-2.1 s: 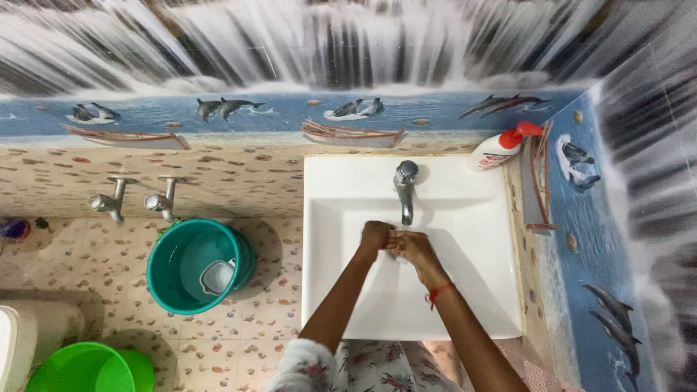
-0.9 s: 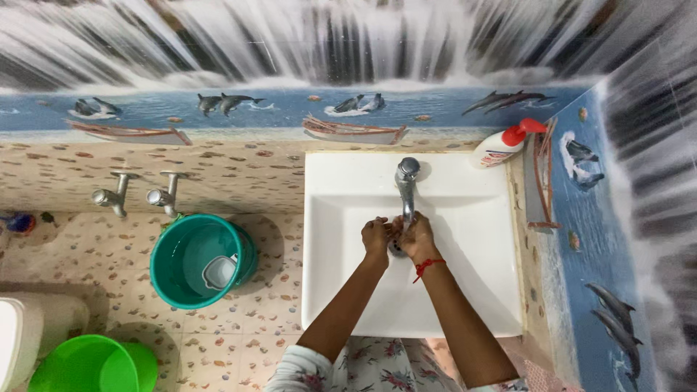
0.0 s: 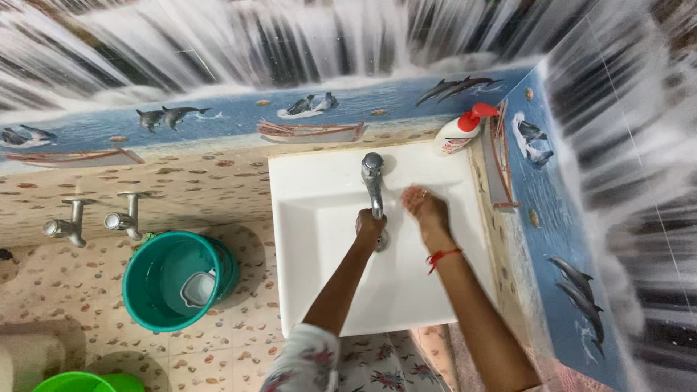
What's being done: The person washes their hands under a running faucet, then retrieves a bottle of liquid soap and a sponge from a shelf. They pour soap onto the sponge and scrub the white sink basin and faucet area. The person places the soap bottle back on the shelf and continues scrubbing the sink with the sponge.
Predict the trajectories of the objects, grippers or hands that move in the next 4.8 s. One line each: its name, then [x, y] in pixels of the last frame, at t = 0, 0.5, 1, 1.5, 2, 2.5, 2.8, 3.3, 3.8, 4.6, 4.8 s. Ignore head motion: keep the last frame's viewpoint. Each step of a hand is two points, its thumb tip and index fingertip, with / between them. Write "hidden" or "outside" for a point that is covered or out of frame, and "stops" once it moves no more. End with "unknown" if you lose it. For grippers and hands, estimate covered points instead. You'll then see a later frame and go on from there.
left hand: [383, 219]/[381, 220] [361, 212]/[359, 215] [382, 202]/[389, 207] [367, 216]/[375, 228] [371, 219]/[381, 223] [371, 225]/[372, 232] [356, 213]/[351, 221] [344, 134]/[355, 144] [322, 183]/[339, 192] [317, 155]/[331, 163] [332, 187]/[345, 192]
right hand: [414, 198]/[409, 193] [379, 211]/[379, 214] [424, 119]/[413, 121] [377, 218]/[373, 220] [459, 169]/[456, 167] [385, 220]/[380, 220] [381, 221]/[379, 220] [384, 156]/[376, 146] [390, 213]/[388, 212] [406, 182]/[398, 181] [397, 202]/[393, 201]

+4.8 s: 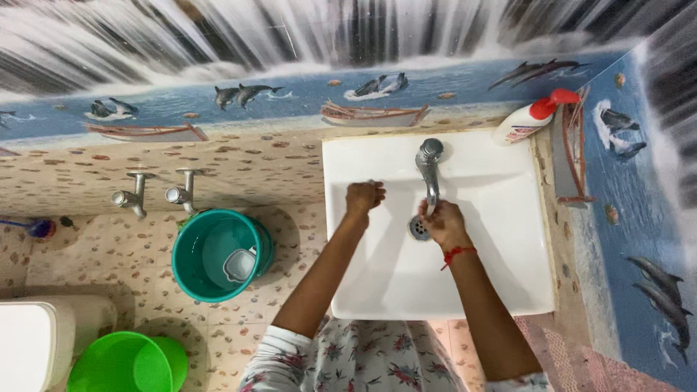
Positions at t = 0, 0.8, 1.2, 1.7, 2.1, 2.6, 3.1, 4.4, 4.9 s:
left hand: [370, 183]/[382, 188] [433, 212]/[439, 219] [426, 222]/[415, 219] [382, 212]/[375, 213] [375, 213]/[370, 216] [385, 217]/[383, 223] [413, 209]/[420, 221] [426, 210]/[429, 216] [402, 226]/[397, 235]
right hand: [433, 201]/[430, 200] [433, 224]/[426, 225] [444, 230]/[436, 223] [397, 222]/[394, 230] [420, 198]/[417, 201] [418, 202]/[418, 208] [471, 264]/[481, 271] [549, 174]/[546, 166] [393, 216]/[393, 222]

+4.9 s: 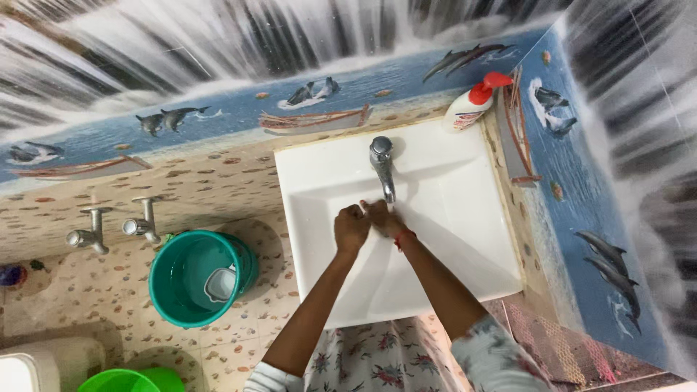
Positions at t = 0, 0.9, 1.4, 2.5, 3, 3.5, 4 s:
left hand: [367, 214]/[363, 224] [397, 199]/[404, 206] [405, 199]/[402, 208] [396, 205]/[403, 213] [393, 152]/[379, 138] [386, 155]/[389, 144] [383, 161]/[391, 145]
right hand: [361, 205]/[363, 211] [387, 206]/[383, 221] [446, 166]/[439, 161] [403, 138]/[401, 136] [391, 196]/[389, 195] [402, 197]/[405, 201] [410, 132]/[410, 139]

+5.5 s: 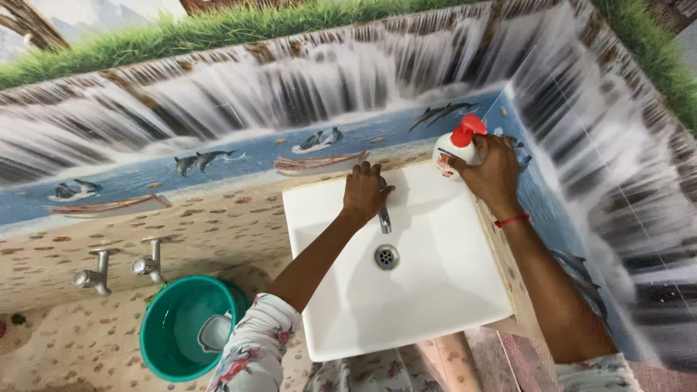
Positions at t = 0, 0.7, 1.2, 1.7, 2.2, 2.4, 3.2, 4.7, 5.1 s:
white soap bottle with red pump: [454, 150] [431, 190] [407, 263] hidden hidden hidden hidden hidden hidden
round chrome faucet knob: [379, 182] [379, 168] [379, 158] stops
left hand: [390, 190]/[376, 170] [454, 238]/[406, 155] [381, 254]/[350, 122] unknown
right hand: [447, 164]/[469, 145] [424, 193]/[459, 165] [390, 245]/[460, 179] unknown

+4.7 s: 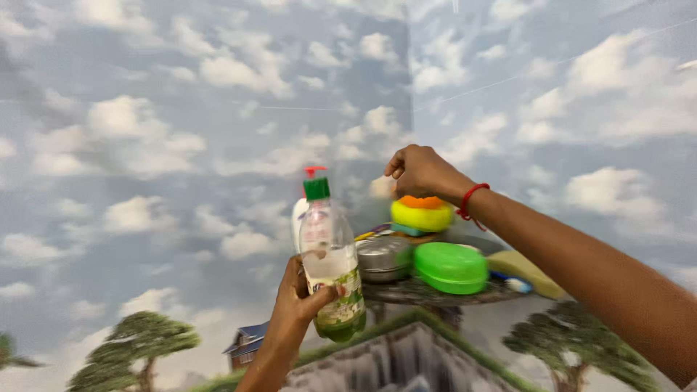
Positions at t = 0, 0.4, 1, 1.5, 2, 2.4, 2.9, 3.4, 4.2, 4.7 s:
clear bottle with green cap: [330, 267] [411, 325] [429, 359] [422, 366] outside outside outside outside stops
yellow and green sponge: [527, 272] [527, 272] [537, 270] [567, 220] outside outside outside outside outside outside
left hand: [335, 290]/[322, 255] [420, 366]/[403, 313] [439, 387]/[420, 335] [431, 385]/[412, 335] outside/[364, 366] outside outside outside outside outside
right hand: [395, 198]/[393, 178] [527, 254]/[507, 210] [552, 281]/[523, 254] [566, 217]/[569, 194] outside outside outside outside outside outside

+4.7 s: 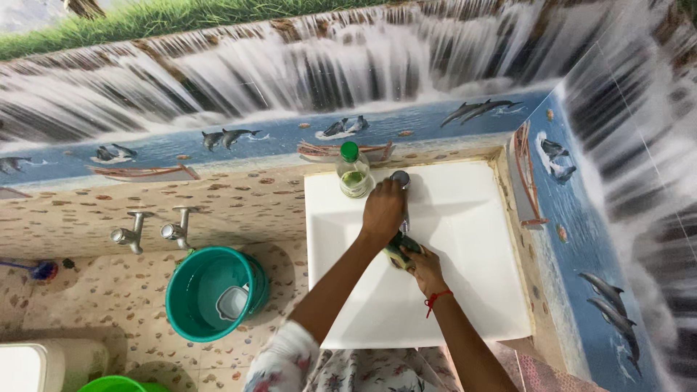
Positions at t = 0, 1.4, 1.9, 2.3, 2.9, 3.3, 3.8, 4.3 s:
yellow and green sponge: [403, 252] [407, 248] [412, 251] [406, 250] [402, 241] [403, 236] [409, 249] [407, 256]
left hand: [402, 199]/[395, 189] [398, 230]/[400, 238] [407, 228]/[414, 238] [395, 224]/[403, 240] [386, 234]/[389, 240] [385, 226]/[393, 233] [401, 229]/[415, 237] [406, 230]/[410, 243]
right hand: [405, 249]/[406, 242] [404, 260]/[407, 236] [408, 259]/[409, 244] [404, 256]/[407, 241] [409, 246]/[408, 243] [408, 251]/[408, 237] [407, 265]/[418, 230] [408, 260]/[406, 254]

